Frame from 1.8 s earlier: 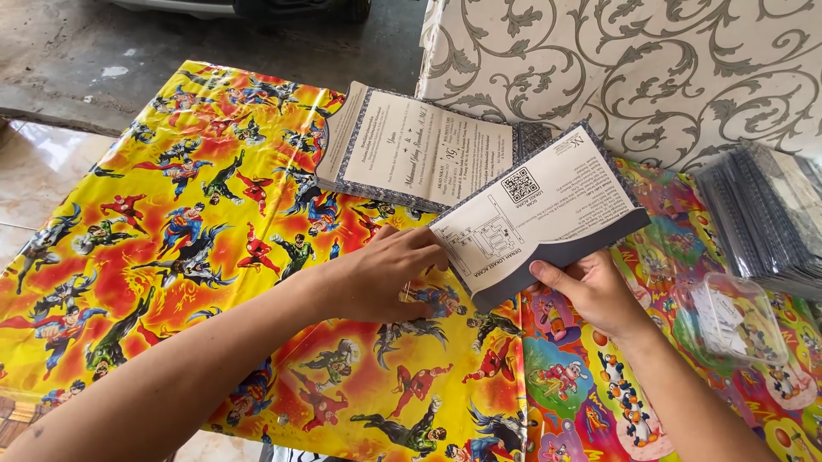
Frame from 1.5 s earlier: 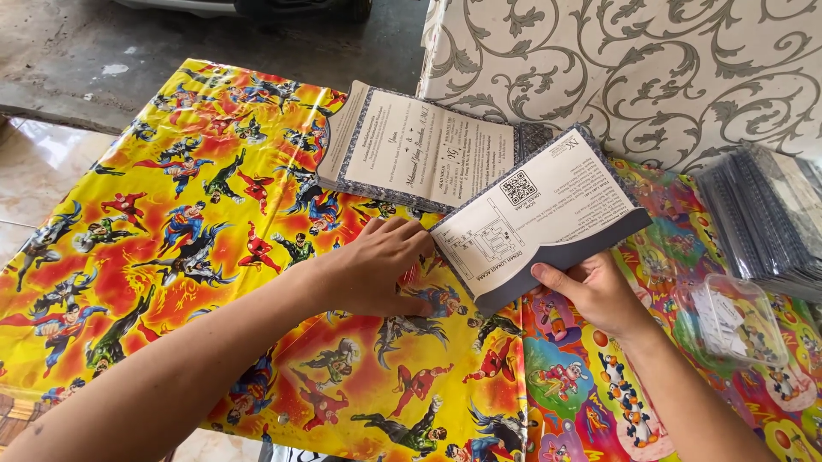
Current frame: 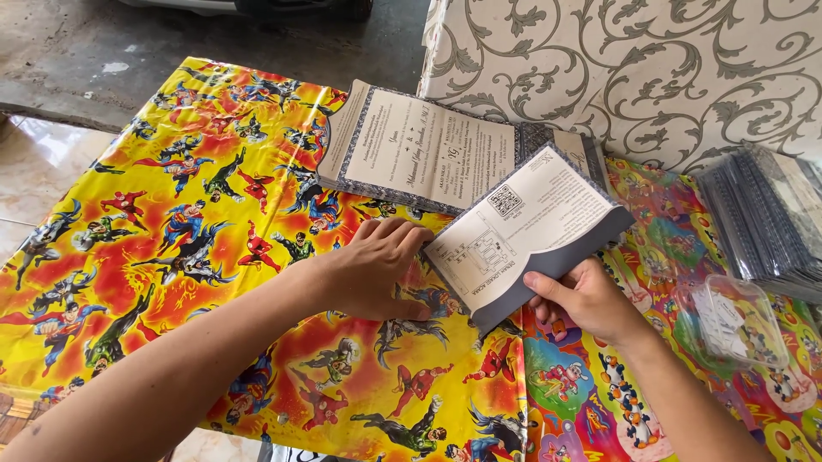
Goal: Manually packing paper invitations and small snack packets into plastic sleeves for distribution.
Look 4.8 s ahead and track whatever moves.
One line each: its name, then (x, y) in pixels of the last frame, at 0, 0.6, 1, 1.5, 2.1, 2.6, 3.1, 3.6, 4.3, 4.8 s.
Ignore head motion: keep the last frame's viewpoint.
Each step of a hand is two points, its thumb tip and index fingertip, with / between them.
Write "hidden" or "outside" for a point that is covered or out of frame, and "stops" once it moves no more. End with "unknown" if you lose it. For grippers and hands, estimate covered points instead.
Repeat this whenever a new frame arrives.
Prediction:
folded navy and cream invitation card: (528, 234) (532, 229) (532, 227) (529, 233) (553, 204) (563, 217) (539, 230) (530, 240) (484, 250) (500, 237)
clear plastic sleeve: hidden hidden hidden hidden (421, 228) (405, 240) (398, 249) (391, 258) (388, 247) (380, 239)
left hand: (434, 322)/(422, 248) (457, 344)/(449, 262) (462, 356)/(463, 269) (465, 362)/(472, 269) (480, 331)/(497, 244) (480, 301)/(472, 215) (494, 329)/(477, 218) (459, 329)/(462, 208) (455, 324)/(460, 203) (447, 311)/(448, 188)
right hand: (528, 280)/(530, 305) (528, 277)/(527, 297) (525, 273)/(523, 291) (529, 285)/(527, 307) (542, 267)/(533, 277) (527, 289)/(518, 298) (513, 296)/(503, 305) (507, 317)/(492, 327) (525, 292)/(519, 287) (544, 276)/(538, 253)

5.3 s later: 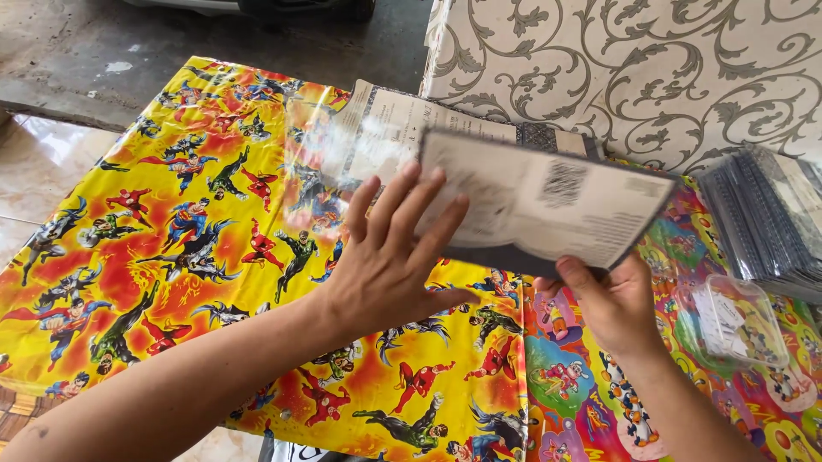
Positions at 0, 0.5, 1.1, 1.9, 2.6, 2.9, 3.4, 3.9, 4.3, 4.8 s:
folded navy and cream invitation card: (537, 208) (561, 178) (533, 197) (473, 246) (468, 221) (467, 220) (484, 293) (484, 309) (500, 323) (511, 329)
clear plastic sleeve: (385, 173) (403, 100) (390, 106) (426, 117) (458, 127) (434, 127) (483, 210) (495, 231) (507, 232) (516, 238)
left hand: (485, 301)/(459, 200) (465, 249)/(467, 227) (457, 231)/(465, 217) (486, 297)/(488, 245) (453, 238)/(440, 201) (460, 239)/(472, 228) (459, 288)/(454, 263) (474, 319)/(472, 272) (461, 333)/(476, 294) (472, 332)/(463, 310)
right hand: (562, 265)/(559, 248) (577, 262)/(572, 244) (550, 272)/(545, 254) (518, 311)/(507, 263) (520, 301)/(537, 331) (514, 286)/(526, 253) (533, 271)/(528, 251) (513, 291)/(496, 287) (483, 308)/(489, 281) (493, 293)/(492, 278)

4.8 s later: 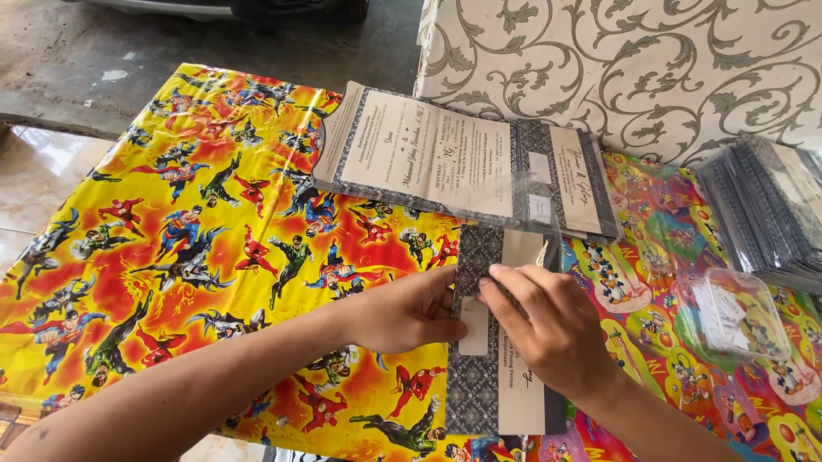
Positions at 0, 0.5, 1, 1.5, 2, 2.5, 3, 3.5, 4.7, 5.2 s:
folded navy and cream invitation card: (506, 330) (495, 311) (495, 310) (490, 307) (499, 309) (509, 317) (498, 321) (491, 344) (495, 295) (500, 298)
clear plastic sleeve: (509, 237) (501, 233) (496, 231) (494, 228) (491, 226) (503, 232) (503, 234) (468, 248) (461, 206) (464, 210)
left hand: (468, 333)/(457, 311) (455, 303)/(450, 290) (471, 310)/(473, 285) (451, 307)/(453, 282) (465, 312)/(465, 286) (471, 322)/(471, 295) (476, 320)/(474, 284) (456, 261)/(437, 276) (434, 231)/(441, 234) (434, 234)/(441, 243)
right hand: (487, 294)/(485, 279) (481, 297)/(485, 270) (506, 270)/(500, 264) (521, 271)/(508, 273) (508, 276)/(504, 264) (498, 267)/(514, 270) (501, 285)/(510, 289) (485, 309)/(491, 307) (524, 273)/(533, 273) (516, 261)/(529, 257)

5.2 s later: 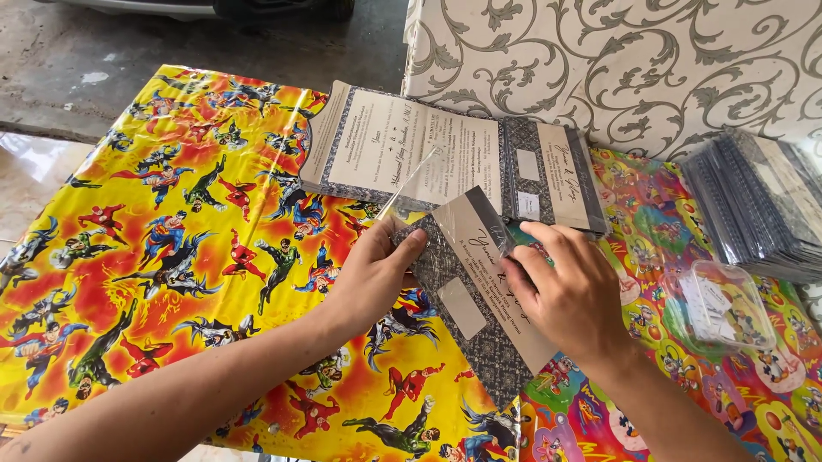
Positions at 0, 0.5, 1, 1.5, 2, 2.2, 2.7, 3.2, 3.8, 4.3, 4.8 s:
folded navy and cream invitation card: (491, 295) (492, 270) (496, 251) (506, 253) (507, 256) (510, 260) (509, 263) (507, 261) (511, 267) (511, 278) (505, 275)
clear plastic sleeve: (452, 208) (453, 204) (470, 228) (476, 241) (481, 243) (484, 251) (488, 251) (486, 241) (488, 254) (475, 265) (468, 243)
left hand: (423, 233)/(430, 242) (431, 249)/(432, 254) (445, 271)/(437, 264) (453, 281)/(442, 273) (455, 289)/(444, 281) (455, 292)/(446, 281) (453, 292)/(446, 280) (456, 283)/(445, 277) (459, 287)/(447, 282) (461, 294)/(454, 281) (456, 288)/(447, 280)
right hand: (506, 258)/(518, 253) (527, 261)/(505, 250) (533, 268)/(519, 242) (538, 270)/(539, 253) (548, 263)/(537, 231) (552, 260)/(526, 242) (559, 256)/(544, 250) (556, 253)/(569, 236) (561, 252)/(539, 250) (552, 253)/(557, 250) (539, 253)/(553, 243)

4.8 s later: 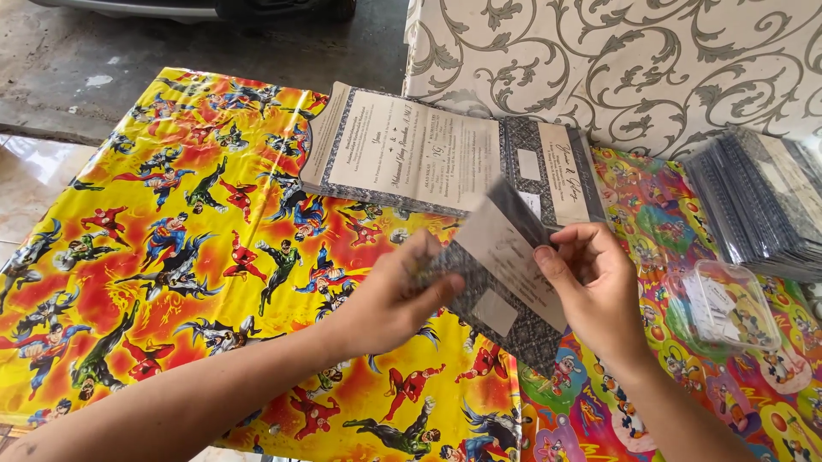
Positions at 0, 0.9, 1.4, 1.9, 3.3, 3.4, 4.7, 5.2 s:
folded navy and cream invitation card: (506, 276) (455, 218) (447, 194) (449, 206) (444, 300) (440, 303) (417, 377) (447, 394)
clear plastic sleeve: (469, 244) (423, 160) (436, 176) (449, 206) (444, 300) (440, 303) (417, 377) (447, 394)
left hand: (458, 289)/(448, 281) (442, 251)/(441, 229) (438, 256)/(437, 229) (460, 278)/(460, 248) (435, 267)/(417, 243) (431, 268)/(413, 254) (458, 302)/(457, 275) (454, 307)/(446, 296)
right hand: (540, 254)/(555, 244) (543, 257)/(541, 243) (533, 263)/(546, 231) (527, 271)/(550, 229) (517, 289)/(506, 289) (513, 296)/(503, 287) (498, 300)/(491, 313) (476, 302)/(469, 296)

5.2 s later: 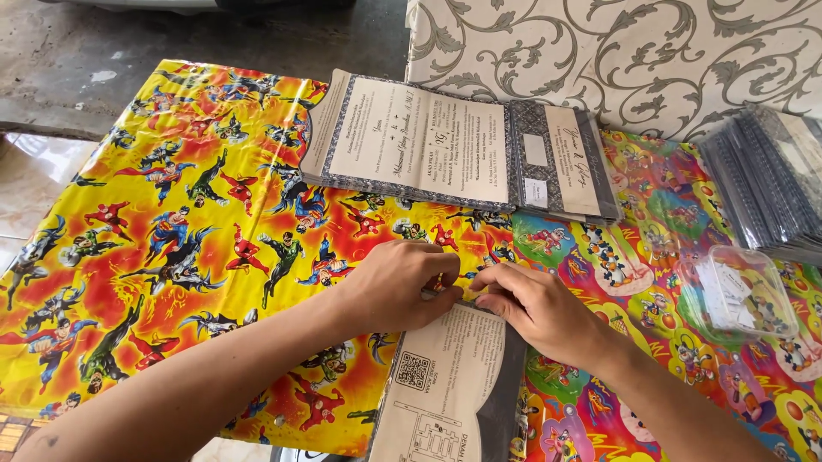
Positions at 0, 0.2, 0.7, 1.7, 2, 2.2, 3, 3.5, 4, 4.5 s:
folded navy and cream invitation card: (450, 385) (455, 385) (474, 391) (475, 392) stops
clear plastic sleeve: (450, 385) (455, 385) (474, 388) stops
left hand: (456, 297)/(448, 287) (453, 287)/(444, 286) (441, 292)/(431, 295) (424, 284)/(435, 285) (418, 297)/(431, 306) (417, 292)/(419, 304) (411, 273)/(406, 288) (408, 291)/(406, 310) (409, 287)/(411, 303) (421, 309)/(414, 291)
right hand: (478, 292)/(472, 286) (477, 304)/(476, 270) (483, 329)/(478, 259) (457, 408)/(423, 364) stops

